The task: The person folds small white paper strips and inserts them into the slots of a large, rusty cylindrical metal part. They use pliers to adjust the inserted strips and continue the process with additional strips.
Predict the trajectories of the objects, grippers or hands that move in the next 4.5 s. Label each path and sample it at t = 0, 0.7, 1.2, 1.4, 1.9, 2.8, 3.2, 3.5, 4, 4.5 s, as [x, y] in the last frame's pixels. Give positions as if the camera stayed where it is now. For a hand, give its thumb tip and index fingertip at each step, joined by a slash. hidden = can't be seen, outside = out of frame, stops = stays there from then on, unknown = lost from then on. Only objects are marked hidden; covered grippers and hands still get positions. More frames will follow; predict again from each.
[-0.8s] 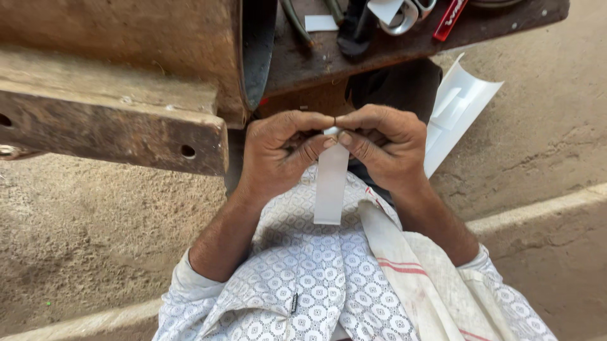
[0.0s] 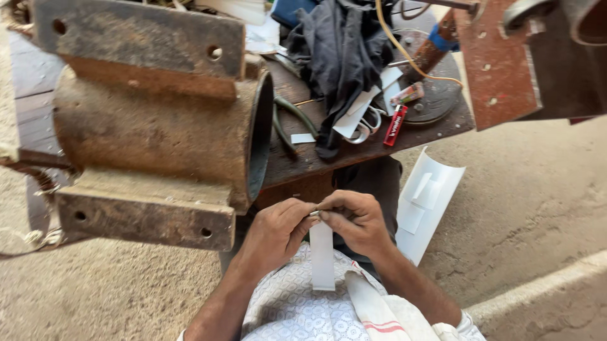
white paper strip: [322, 253] [316, 235] [315, 231] [321, 238] [334, 182] [295, 225] [297, 176] [267, 158] [254, 156] [242, 154]
left hand: [318, 219]/[316, 210] [306, 214]/[308, 215] [321, 238]/[316, 230] [322, 231]/[316, 230] [319, 212]/[312, 210] [281, 221]/[282, 217] [171, 232]/[170, 228] [119, 231]/[115, 232] [117, 221]/[112, 220] [137, 144]/[131, 142]
right hand: [323, 215]/[321, 210] [333, 204]/[328, 197] [324, 227]/[323, 220] [331, 222]/[324, 215] [340, 170]/[337, 168] [294, 233]/[284, 211] [298, 185]/[298, 172] [264, 161]/[266, 154] [243, 162]/[245, 155] [246, 170]/[253, 160]

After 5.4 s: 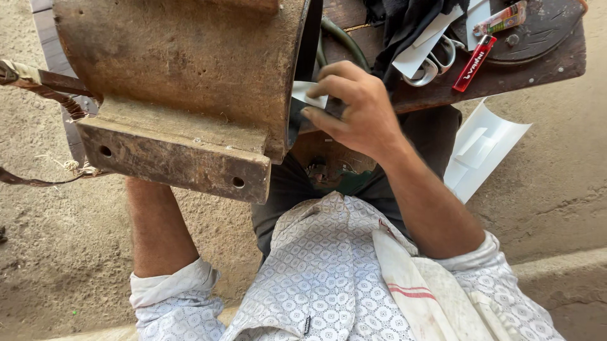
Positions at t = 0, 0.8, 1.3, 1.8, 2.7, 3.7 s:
white paper strip: [307, 94] [286, 88] [279, 89] hidden hidden hidden
left hand: [144, 57]/[146, 53] [141, 47]/[145, 44] [134, 44]/[141, 39] [130, 34]/[140, 30] [116, 64]/[128, 57] [193, 155]/[196, 160]
right hand: [307, 109]/[312, 98] [287, 96]/[293, 94] [283, 95]/[289, 90] [280, 93]/[286, 90] [390, 90]/[406, 69] [403, 61]/[407, 52]

